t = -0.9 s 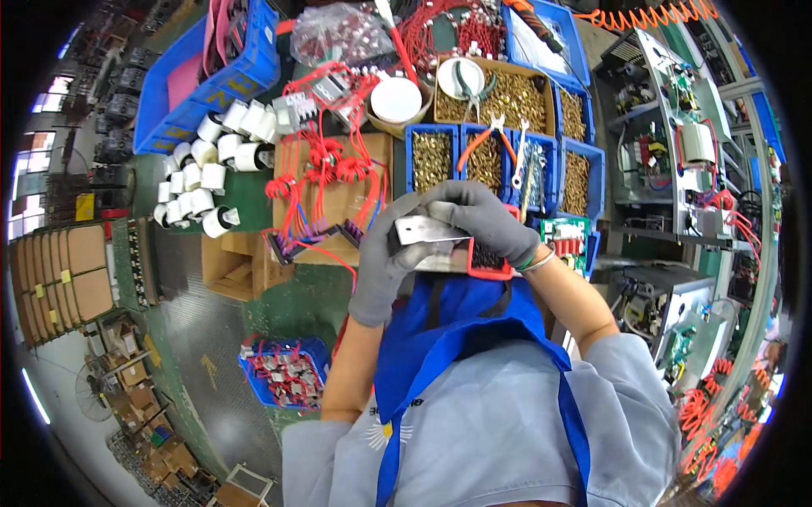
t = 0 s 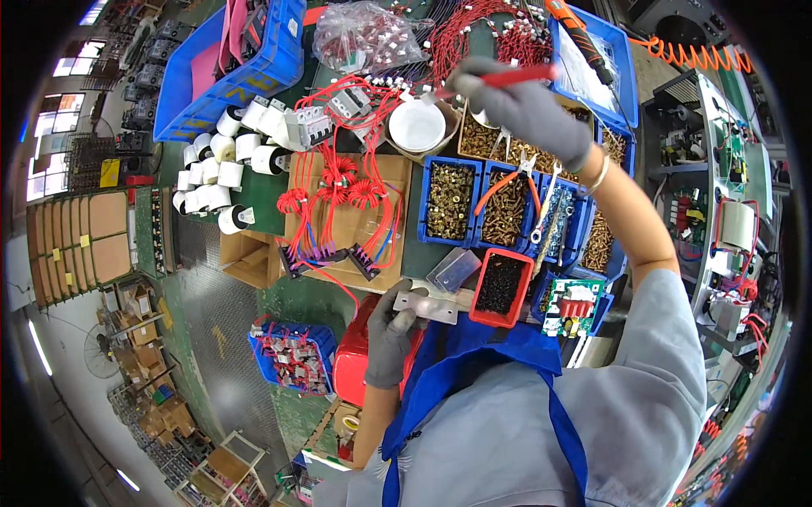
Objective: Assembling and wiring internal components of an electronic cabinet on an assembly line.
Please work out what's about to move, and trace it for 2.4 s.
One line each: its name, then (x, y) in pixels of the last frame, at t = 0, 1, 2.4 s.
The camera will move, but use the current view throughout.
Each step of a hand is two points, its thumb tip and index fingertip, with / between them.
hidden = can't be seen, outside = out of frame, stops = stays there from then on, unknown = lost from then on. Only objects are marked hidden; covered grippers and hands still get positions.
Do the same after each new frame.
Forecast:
small silver metal plate: (426, 307) (415, 318) (570, 474)
red-handled paste brush: (492, 80) (479, 96) outside
left hand: (410, 311)/(408, 283) (397, 322)/(397, 294) (563, 485)/(578, 473)
right hand: (461, 85)/(457, 90) (471, 87)/(457, 99) outside

